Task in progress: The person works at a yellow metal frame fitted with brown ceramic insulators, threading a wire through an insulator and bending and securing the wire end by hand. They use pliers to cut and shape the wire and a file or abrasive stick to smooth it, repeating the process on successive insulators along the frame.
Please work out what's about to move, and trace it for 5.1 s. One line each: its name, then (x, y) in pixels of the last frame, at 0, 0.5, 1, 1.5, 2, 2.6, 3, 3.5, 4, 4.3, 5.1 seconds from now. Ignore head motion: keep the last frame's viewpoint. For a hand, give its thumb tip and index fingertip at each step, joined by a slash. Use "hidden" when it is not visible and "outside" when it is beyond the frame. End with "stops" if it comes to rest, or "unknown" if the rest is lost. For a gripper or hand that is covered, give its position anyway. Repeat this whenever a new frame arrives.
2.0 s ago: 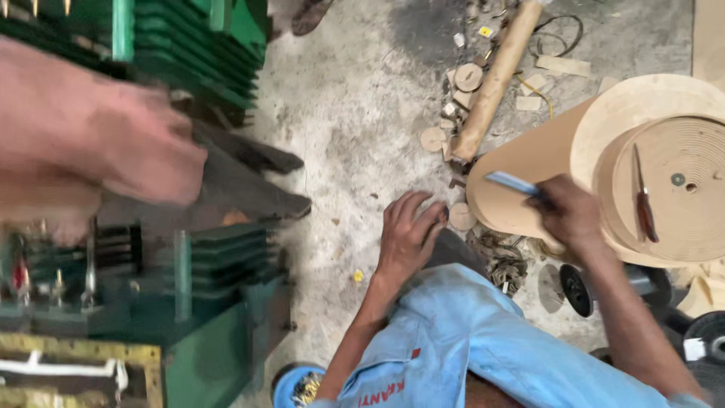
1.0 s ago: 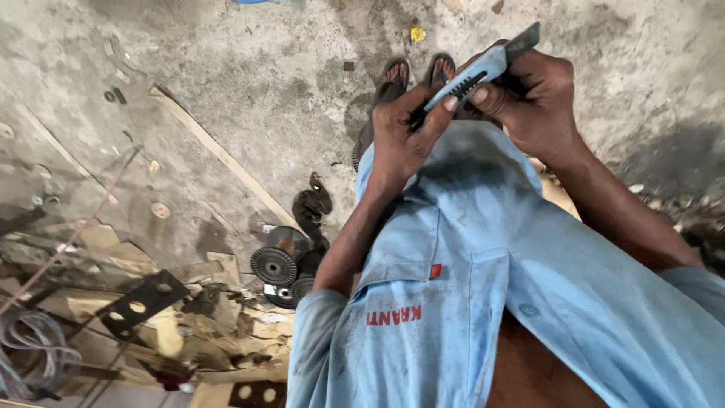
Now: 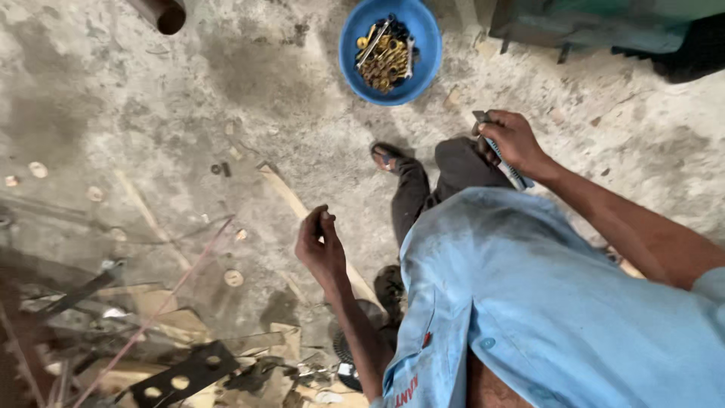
light blue utility knife: (501, 156) (384, 55) outside outside outside outside outside hidden hidden hidden outside
left hand: (323, 214)/(324, 206) (258, 67)/(262, 61) outside outside unknown
right hand: (486, 126)/(482, 135) (374, 61)/(371, 71) outside outside outside outside outside outside outside outside outside

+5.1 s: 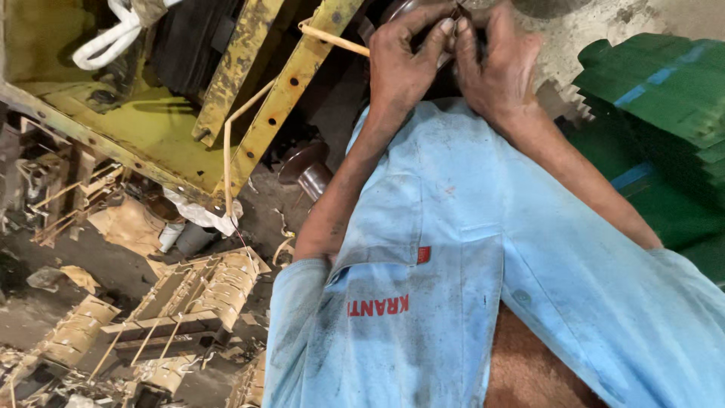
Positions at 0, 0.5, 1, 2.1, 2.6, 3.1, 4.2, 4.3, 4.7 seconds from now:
light blue utility knife: (459, 14) (478, 10) outside (357, 17) (363, 10) (424, 75) (494, 21) (498, 31) (486, 33)
copper wire with tan sleeve: (360, 50) (338, 51) (309, 31) (301, 17) (306, 16) (313, 35) (362, 45) (364, 46) (373, 43)
left hand: (449, 22)/(452, 8) (415, 49)/(420, 29) (375, 37)/(379, 6) (336, 26)/outside (348, 31)/(354, 5) (374, 44)/(368, 40) (436, 51)/(438, 39) (440, 52)/(441, 37) (455, 43)/(454, 27)
right hand: (466, 33)/(478, 34) (453, 14)/(464, 18) outside/(437, 2) outside outside (395, 30)/(392, 42) (491, 33)/(490, 22) (490, 38)/(492, 28) (480, 27)/(484, 23)

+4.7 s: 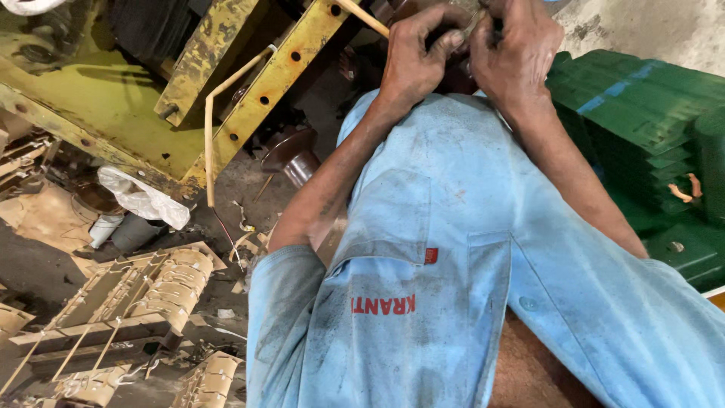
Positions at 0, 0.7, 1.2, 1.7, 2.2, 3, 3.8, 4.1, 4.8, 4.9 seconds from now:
light blue utility knife: (494, 27) outside (530, 2) (514, 8) (486, 32) (415, 72) (577, 60) (666, 53) (516, 85) (492, 90)
copper wire with tan sleeve: (376, 25) (368, 20) (361, 25) (346, 34) (337, 33) (325, 33) (336, 41) (310, 58) (389, 121) (342, 101)
left hand: (460, 35)/(462, 18) (454, 26)/(457, 19) (444, 32)/(447, 23) (424, 44)/(428, 34) (415, 47)/(418, 38) (371, 49)/(369, 55) (414, 64)/(403, 48) (393, 67)/(388, 55) (367, 116)/(364, 106) (353, 107)/(340, 85)
right hand: (487, 20)/(494, 17) (503, 0)/(511, 8) (496, 6)/(501, 9) (485, 13)/(489, 15) (466, 20)/(469, 23) (393, 49)/(394, 42) (440, 44)/(444, 67) outside/(637, 11) (385, 114)/(386, 115) (381, 112)/(382, 119)

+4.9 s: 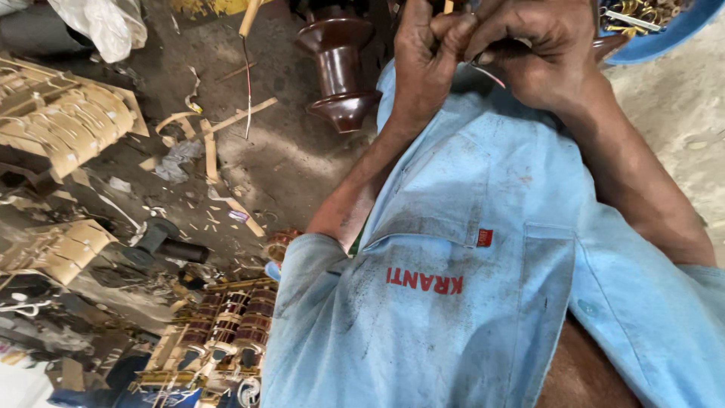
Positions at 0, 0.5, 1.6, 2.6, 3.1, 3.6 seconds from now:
light blue utility knife: (626, 88) (540, 60) (624, 29) (637, 33) (530, 72) (547, 81)
copper wire with tan sleeve: (450, 9) (481, 34) hidden (461, 11) (472, 25) (565, 11)
left hand: (461, 23)/outside outside/(462, 10) unknown
right hand: (481, 49)/(484, 56) (530, 65)/(528, 61) (508, 90)/(498, 90) (530, 67)/(523, 68) (522, 56)/(540, 46) (585, 11)/(574, 10)

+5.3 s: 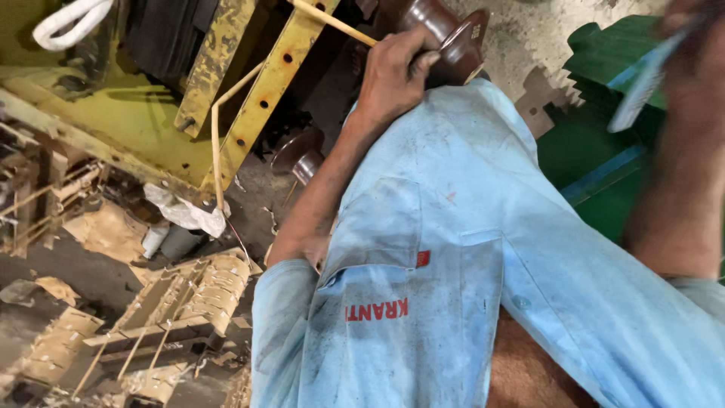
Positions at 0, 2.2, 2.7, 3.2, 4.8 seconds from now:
light blue utility knife: (646, 79) (485, 86) (494, 115) (502, 140) hidden
copper wire with tan sleeve: (357, 34) (369, 46) (372, 48) (372, 48) (373, 55)
left hand: (433, 59)/(426, 52) (430, 84)/(431, 72) (435, 71)/(431, 72) (431, 74)/(429, 77) (431, 86)/(430, 90)
right hand: outside (481, 70)/(482, 69) unknown

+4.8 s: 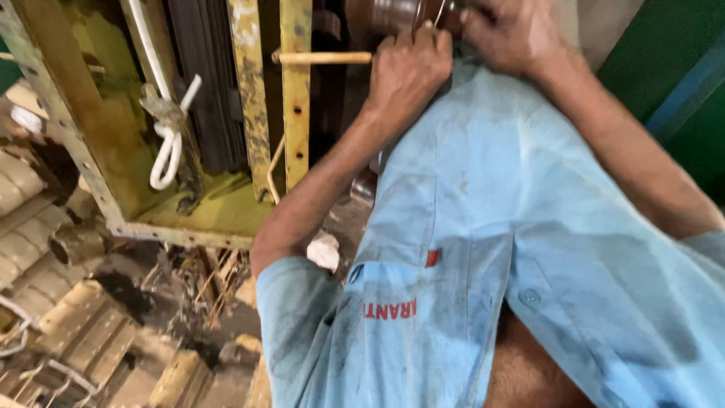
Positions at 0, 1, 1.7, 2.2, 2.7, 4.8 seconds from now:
light blue utility knife: hidden (474, 9) outside outside outside outside
copper wire with tan sleeve: (346, 57) (345, 58) (340, 63) (340, 63) (289, 53) (289, 53)
left hand: (429, 46)/(428, 51) (430, 37)/(426, 47) (421, 44)/(423, 41) (439, 58)/(443, 46) unknown

